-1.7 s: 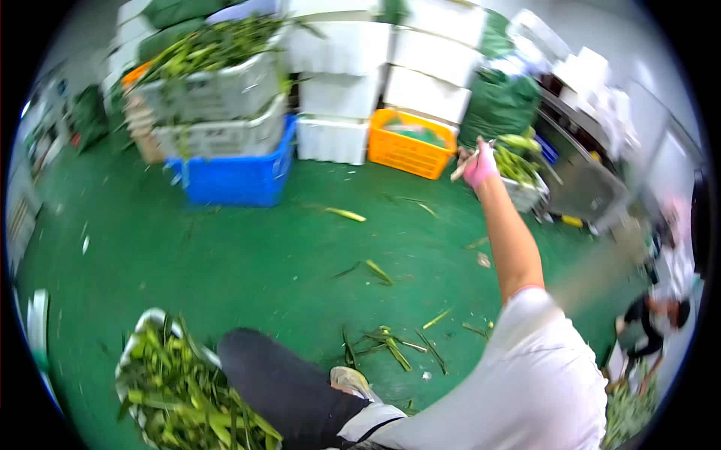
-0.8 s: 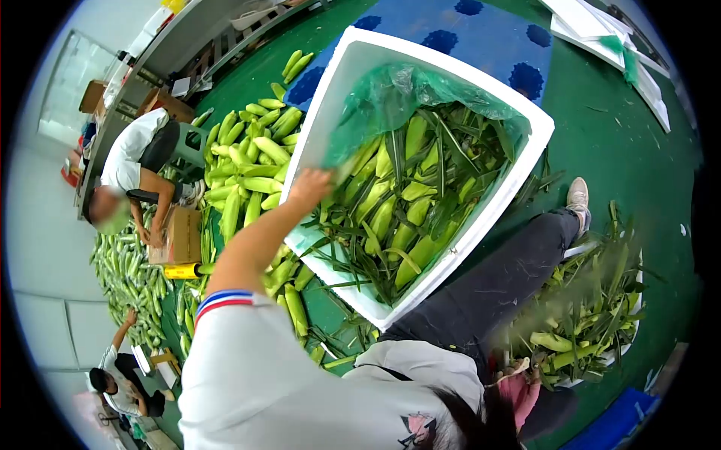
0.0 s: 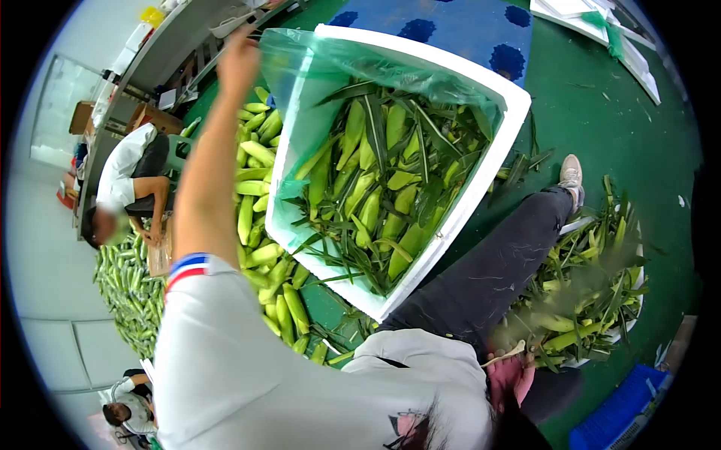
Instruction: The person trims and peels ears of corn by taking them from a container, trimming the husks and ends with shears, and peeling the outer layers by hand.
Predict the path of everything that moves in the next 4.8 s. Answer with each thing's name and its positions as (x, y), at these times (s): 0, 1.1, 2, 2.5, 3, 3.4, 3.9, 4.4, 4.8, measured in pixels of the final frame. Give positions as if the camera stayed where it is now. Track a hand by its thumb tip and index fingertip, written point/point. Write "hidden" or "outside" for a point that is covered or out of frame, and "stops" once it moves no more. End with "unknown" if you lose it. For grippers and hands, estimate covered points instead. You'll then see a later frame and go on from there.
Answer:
pruning shears: (507, 354) (552, 352) (584, 380) (584, 392) (570, 364) (560, 372) (548, 402) (578, 336) (592, 348)
green plastic liner bag: (321, 73) (347, 81) stops
ear of corn: hidden (469, 208) (572, 338) (589, 311) (589, 325) (575, 310) (581, 309) (549, 320) (563, 335)
cut corn stalk end with husk: hidden hidden hidden hidden hidden hidden (581, 366) (607, 317) (639, 310)
left hand: (253, 46)/(252, 32) (449, 186)/(488, 183) (578, 352)/(564, 333) (590, 325)/(588, 311) (601, 317)/(595, 304) (585, 274)/(582, 288) (599, 267)/(603, 318) (565, 280)/(569, 326) (583, 326)/(571, 309)
right hand: (533, 352)/(516, 340) (545, 363)/(541, 339) (570, 399)/(572, 378) (575, 396)/(575, 381) (560, 363)/(572, 355) (545, 371)/(556, 364) (544, 412)/(520, 404) (598, 339)/(594, 332) (576, 350)/(588, 340)

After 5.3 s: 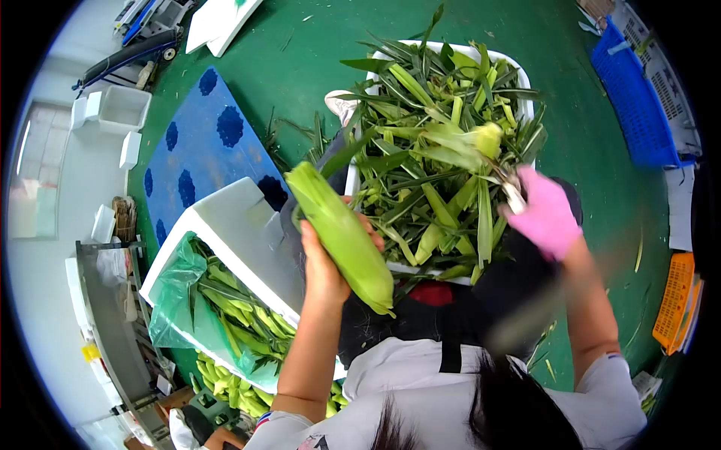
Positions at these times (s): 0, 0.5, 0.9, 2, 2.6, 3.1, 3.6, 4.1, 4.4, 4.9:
pruning shears: (505, 186) (552, 232) (560, 215) (587, 220) (394, 361) (427, 122) (428, 166) (425, 235) (420, 290) (391, 312)
ear of corn: (341, 238) (454, 218) (491, 246) (494, 253) (413, 271) (200, 373) (262, 416) outside hidden hidden
ear of corn: hidden hidden hidden hidden hidden hidden hidden (235, 335) (235, 334) (230, 353)
white basket of husks: (442, 157) (442, 157) (442, 157) (442, 157) (442, 157) (439, 153) (456, 163) (431, 141) (439, 151) (439, 151)
cut corn stalk end with husk: (460, 144) (505, 177) (505, 177) (505, 177) (505, 177) hidden hidden hidden hidden hidden
left hand: (297, 218)/(348, 200) (434, 198)/(460, 200) (474, 229)/(482, 221) (408, 221)/(425, 232) (385, 293)/(405, 281) (190, 374)/(208, 365) (266, 420)/(272, 416) (249, 429)/(247, 431) (245, 340)/(238, 344) (224, 356)/(220, 351)
right hand: (509, 207)/(517, 186) (524, 268)/(521, 251) (539, 252)/(529, 229) (560, 253)/(557, 227) (426, 349)/(400, 330) (430, 124)/(420, 106) (421, 103)/(411, 83) (472, 114)/(466, 92) (409, 292)/(402, 269) (395, 334)/(386, 301)

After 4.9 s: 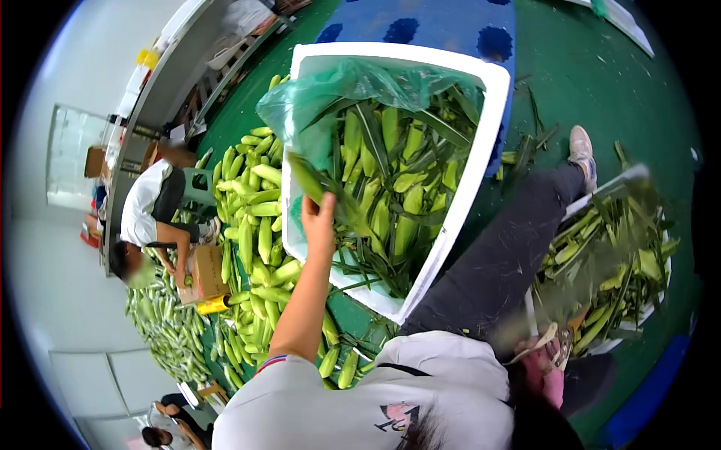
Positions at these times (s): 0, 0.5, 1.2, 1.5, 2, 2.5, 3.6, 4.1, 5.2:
pruning shears: (549, 343) (612, 336) (603, 365) (587, 347) (612, 363) (623, 329) (615, 340) (638, 336) (489, 329)
ear of corn: (321, 191) (582, 284) (584, 265) (602, 256) (573, 246) (574, 269) (578, 318) (594, 307) (233, 256)
left hand: (329, 194)/(323, 182) (612, 279)/(605, 278) (625, 273)/(614, 259) (642, 254)/(631, 239) (601, 216)/(594, 230) (600, 236)/(612, 255) (580, 326)/(570, 328) (579, 269)/(591, 292) (256, 245)/(254, 242)
right hand: (543, 362)/(546, 329) (594, 358)/(612, 319) (596, 376)/(592, 357) (574, 363)/(576, 335) (597, 372)/(595, 360) (609, 328)/(624, 323) (594, 342)/(604, 324) (637, 351)/(636, 336) (481, 342)/(487, 312)

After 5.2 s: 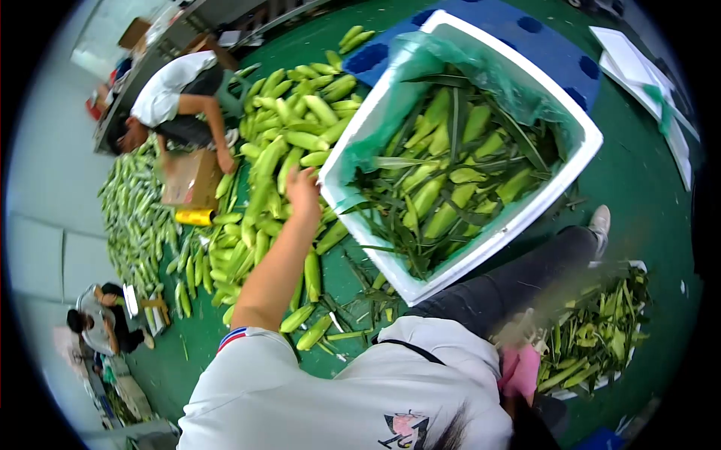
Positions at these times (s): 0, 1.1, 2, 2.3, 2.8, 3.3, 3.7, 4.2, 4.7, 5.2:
pruning shears: (520, 332) (549, 347) (574, 399) (587, 399) (576, 380) (571, 387) (577, 393) (587, 396) (593, 382) (579, 375)
ear of corn: hidden (470, 239) (603, 369) (588, 371) (580, 359) (589, 362) (585, 351) (584, 355) (596, 350) (604, 338)
left hand: (305, 168)/(300, 164) (463, 210)/(482, 228) (584, 378)/(617, 356) (582, 384)/(597, 359) (583, 370)/(589, 346) (572, 365)/(602, 351) (579, 362)/(590, 341) (592, 359)/(582, 349) (597, 358)/(603, 342) (614, 322)/(612, 313)
right hand: (513, 341)/(521, 317) (539, 358)/(540, 336) (570, 398)/(579, 393) (583, 405)/(589, 388) (569, 386)/(581, 373) (567, 387)/(582, 374) (567, 406)/(567, 389) (576, 407)/(576, 394) (587, 390)/(583, 380) (576, 372)/(580, 364)

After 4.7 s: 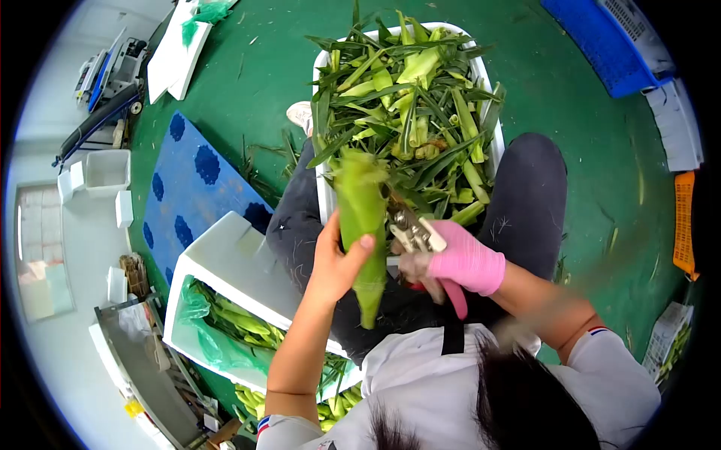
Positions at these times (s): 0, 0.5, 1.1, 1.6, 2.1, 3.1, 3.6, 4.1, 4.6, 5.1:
pruning shears: (410, 228) (421, 219) (442, 237) (411, 251) (459, 182) (426, 241) (438, 199) (348, 391) (327, 329) (383, 271)
ear of corn: (363, 231) (345, 218) (336, 224) (343, 233) (337, 243) (375, 264) (373, 273) (362, 305) (290, 430) hidden
left hand: (369, 235)/(359, 204) (306, 235)/(312, 212) (292, 208)/(297, 205) (319, 213)/(324, 206) (355, 256)/(335, 216) (366, 266)/(356, 286) (318, 255)/(341, 283) (335, 312)/(382, 305) (294, 423)/(299, 425) (238, 322)/(242, 325)
right hand: (408, 264)/(404, 253) (403, 250)/(408, 214) (415, 253)/(421, 209) (412, 267)/(409, 239) (439, 214)/(444, 189) (395, 280)/(392, 251) (432, 231)/(421, 214) (349, 392)/(333, 378) (332, 338)/(312, 322) (375, 266)/(372, 249)

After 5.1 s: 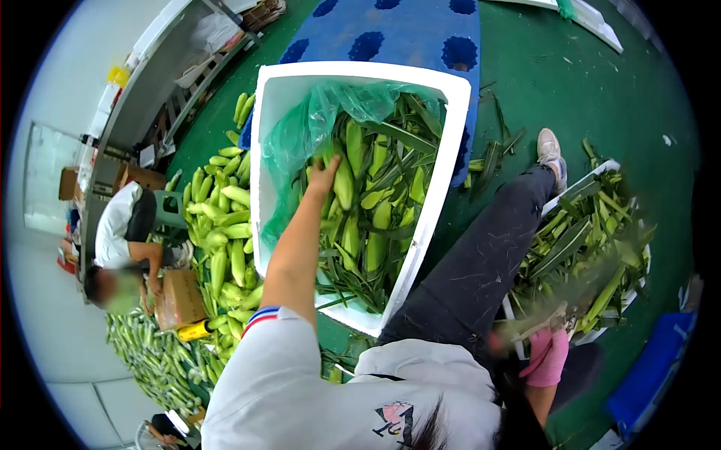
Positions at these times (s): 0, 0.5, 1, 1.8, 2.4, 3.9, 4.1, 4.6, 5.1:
pruning shears: (546, 324) (544, 308) (542, 325) (604, 342) (578, 357) (606, 345) (620, 333) (598, 312) (577, 284)
ear of corn: hidden (399, 236) (359, 250) (601, 282) (575, 289) (571, 285) (587, 312) (554, 298) (532, 304)
left hand: (338, 157)/(326, 159) (401, 251)/(391, 229) (328, 230)/(370, 217) (582, 312)/(599, 268) (573, 310)/(583, 273) (570, 302)/(581, 266) (567, 315)/(594, 290) (542, 313)/(567, 290) (536, 333)/(512, 320)
right hand: (558, 320)/(554, 304) (527, 323)/(524, 303) (525, 338)/(526, 320) (590, 361)/(607, 327) (563, 375)/(570, 341) (586, 355)/(587, 343) (602, 343)/(601, 328) (582, 328)/(589, 301) (544, 308)/(550, 288)

